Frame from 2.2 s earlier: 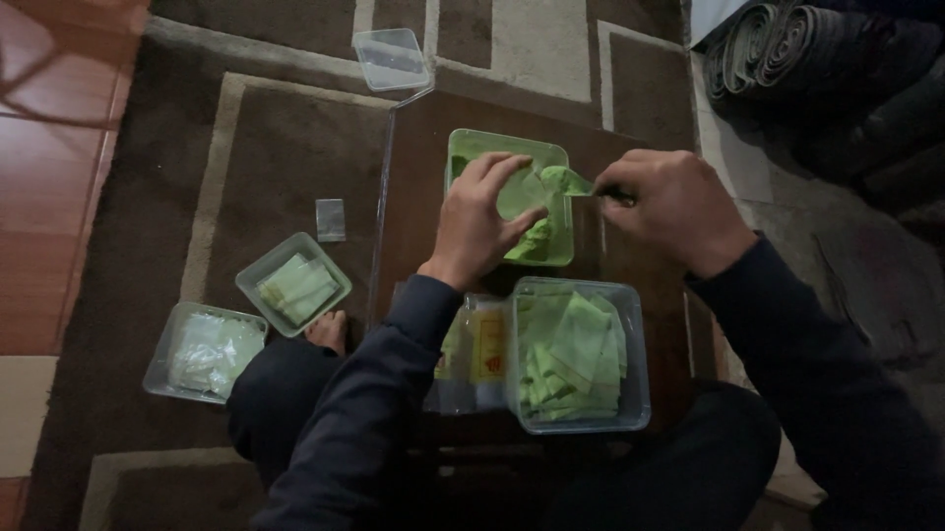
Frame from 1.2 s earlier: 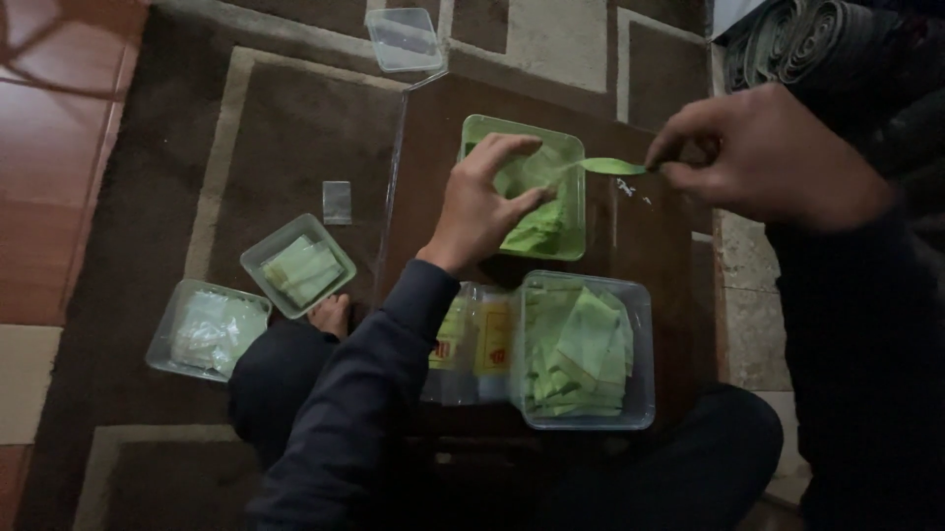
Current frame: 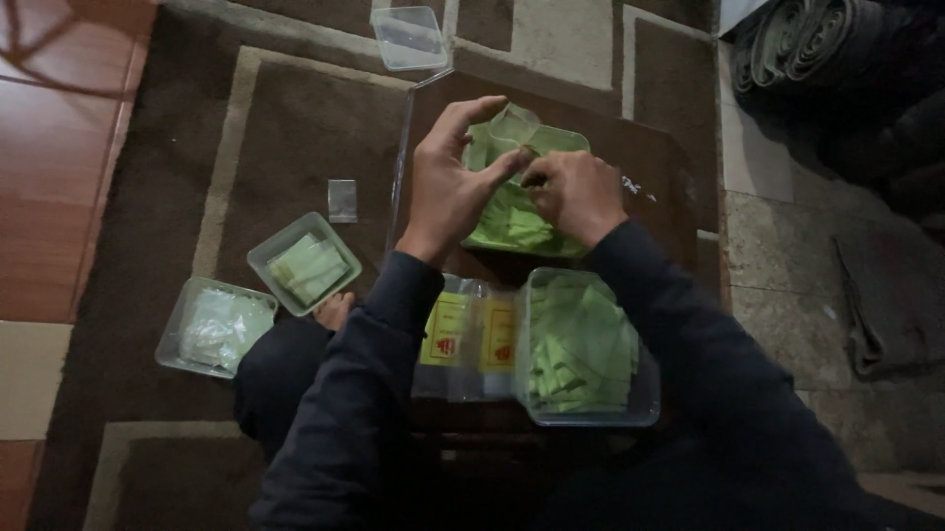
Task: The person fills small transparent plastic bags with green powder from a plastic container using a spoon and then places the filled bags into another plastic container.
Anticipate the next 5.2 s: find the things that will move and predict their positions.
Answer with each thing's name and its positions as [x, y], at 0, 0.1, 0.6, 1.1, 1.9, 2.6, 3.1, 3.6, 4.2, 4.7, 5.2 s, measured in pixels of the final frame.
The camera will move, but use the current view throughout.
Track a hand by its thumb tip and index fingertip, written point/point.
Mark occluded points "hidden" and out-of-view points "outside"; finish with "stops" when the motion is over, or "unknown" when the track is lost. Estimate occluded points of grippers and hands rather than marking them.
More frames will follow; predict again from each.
small teal spoon: [547, 182] [541, 183] [619, 165] [593, 187] [571, 180] [570, 199] [570, 213] stops
small clear zip bag: [506, 137] [515, 140] [535, 174] [529, 185] [520, 159] [533, 242] [613, 285] [611, 276] [610, 287] [608, 307] [609, 309]
left hand: [528, 149]/[506, 101] [533, 158]/[515, 108] [552, 195]/[541, 141] [552, 206]/[548, 152] [538, 177]/[520, 122] [541, 215]/[550, 181] [602, 283]/[622, 219] [580, 286]/[584, 282] [603, 322]/[599, 306] [601, 323]/[573, 327] [591, 301]/[598, 291]
right hand: [527, 190]/[524, 186] [549, 194]/[545, 184] [653, 181]/[644, 172] [622, 191]/[619, 184] [603, 182]/[587, 170] [617, 275]/[613, 254] [625, 291]/[620, 276] [631, 295]/[619, 274] [616, 293]/[621, 281] [621, 313]/[626, 290] [615, 311]/[621, 302]

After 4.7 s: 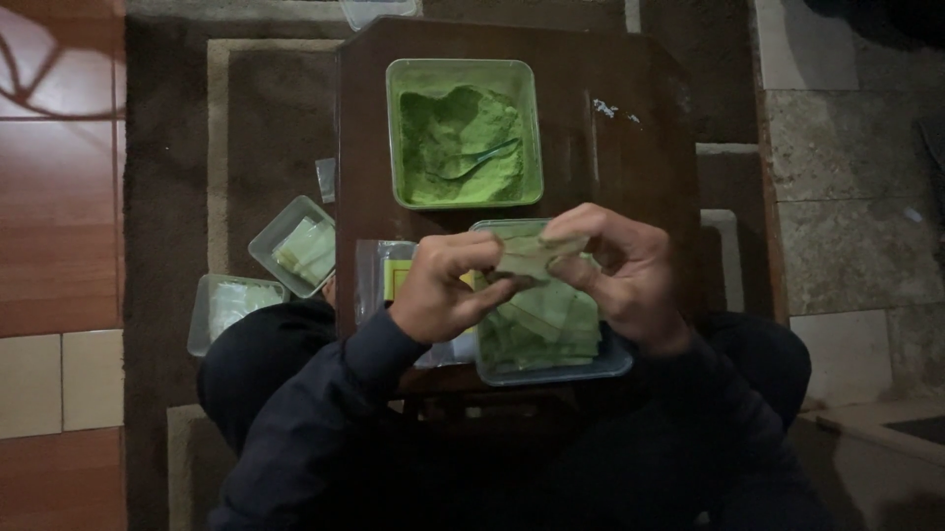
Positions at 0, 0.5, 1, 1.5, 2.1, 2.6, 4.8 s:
left hand: [526, 274]/[494, 283] [503, 253]/[507, 241] [518, 272]/[519, 267] [507, 265]/[509, 262] [493, 259]/[497, 258] [493, 259]/[495, 218] [318, 261]/[318, 249]
right hand: [542, 262]/[545, 235] [533, 260]/[535, 249] [526, 276]/[531, 243] [533, 271]/[540, 238] [551, 266]/[567, 240] [589, 252]/[581, 247] [146, 397]/[152, 392]

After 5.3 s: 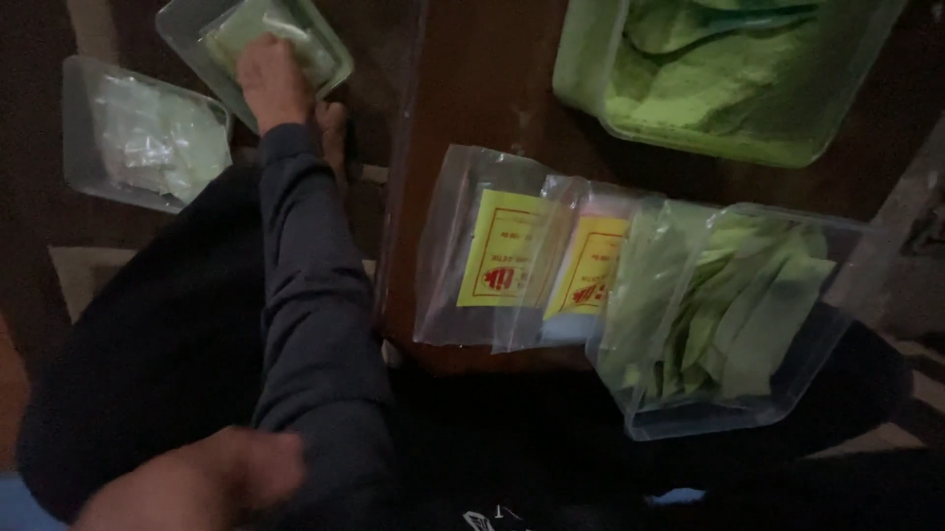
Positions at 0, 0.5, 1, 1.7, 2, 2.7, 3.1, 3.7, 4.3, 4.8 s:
small clear zip bag: [283, 35] outside outside [884, 405] [895, 410] [902, 374] [890, 402] [903, 425] [898, 436] outside
left hand: [282, 65]/[283, 59] outside/[253, 2] [853, 214]/[838, 247] [880, 427]/[938, 339] [886, 431]/[914, 412] [888, 407]/[883, 411] [882, 448]/[914, 437] [861, 418]/outside [893, 453]/outside outside

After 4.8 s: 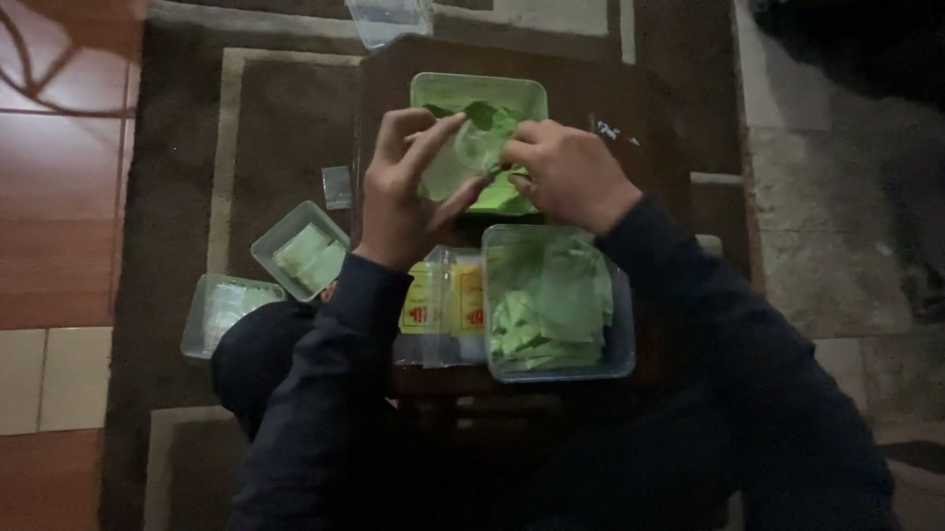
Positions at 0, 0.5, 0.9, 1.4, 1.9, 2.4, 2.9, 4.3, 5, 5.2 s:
small teal spoon: [496, 171] hidden hidden hidden hidden [513, 141] [535, 132] [458, 159] hidden hidden
small clear zip bag: [461, 158] [434, 157] [432, 151] [423, 140] [413, 128] [449, 139] [470, 144] [384, 94] [393, 102] [397, 102]
left hand: [484, 172]/[459, 114] [463, 172]/[428, 112] [462, 166]/[426, 107] [455, 155]/[409, 93] [448, 142]/[397, 82] [476, 153]/[440, 96] [495, 159]/[467, 106] [403, 101]/[370, 59] [418, 109]/[376, 60] [419, 109]/[379, 60]
right hand: [517, 181]/[515, 161] [505, 159]/[518, 159] [511, 165]/[517, 156] [509, 154]/[525, 150] [515, 132]/[517, 146] [534, 150]/[535, 141] [567, 139]/[574, 131] [485, 161]/[488, 166] [471, 148]/[465, 152] [475, 140]/[467, 142]

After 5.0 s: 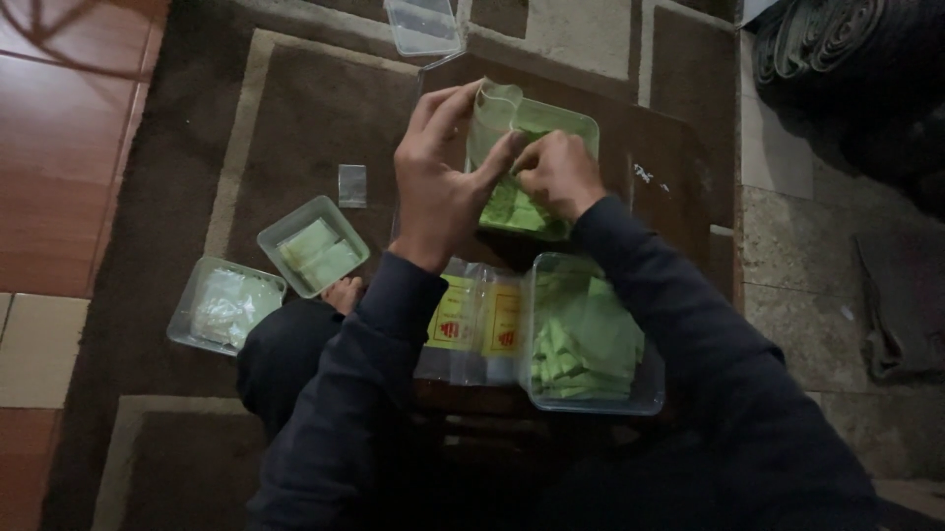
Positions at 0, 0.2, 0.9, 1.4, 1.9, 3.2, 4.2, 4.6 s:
small teal spoon: hidden hidden [564, 162] [609, 151] [578, 161] [547, 204] stops
small clear zip bag: [492, 124] [495, 124] [519, 149] [537, 164] [537, 174] [585, 278] [631, 264] [634, 293]
left hand: [516, 134]/[485, 80] [516, 134]/[486, 82] [546, 169]/[519, 109] [554, 185]/[539, 131] [557, 193]/[548, 138] [585, 269]/[628, 236] [599, 287]/[602, 277] [609, 283]/[613, 285]
right hand: [525, 173]/[516, 176] [529, 165]/[518, 166] [586, 167]/[576, 160] [654, 168]/[642, 159] [610, 156]/[596, 157] [580, 301]/[580, 280] [632, 276]/[627, 270] [622, 294]/[625, 281]

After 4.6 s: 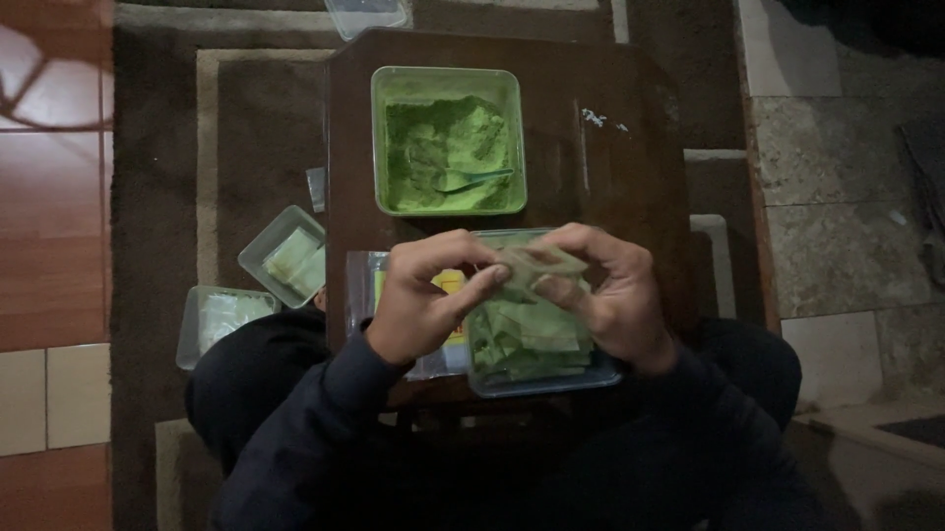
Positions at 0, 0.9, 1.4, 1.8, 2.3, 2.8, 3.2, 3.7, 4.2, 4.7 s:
small clear zip bag: [537, 270] [527, 289] [526, 294] [531, 300] [540, 298] [550, 240] [579, 273] [561, 312] [547, 299] [548, 305]
left hand: [507, 264]/[511, 267] [519, 284]/[528, 284] [513, 285]/[517, 286] [494, 274]/[503, 273] [497, 264]/[507, 264] [466, 245]/[479, 201] [463, 237]/[473, 203] [471, 238]/[477, 204] [470, 236]/[477, 205] [370, 190]/[381, 164]
right hand: [526, 274]/[529, 258] [529, 293]/[532, 261] [526, 292]/[535, 283] [540, 319]/[540, 256] [558, 299]/[550, 230] [615, 247]/[604, 234] [615, 289]/[594, 252] [582, 360]/[561, 301] [559, 343]/[547, 279] [541, 339]/[534, 286]

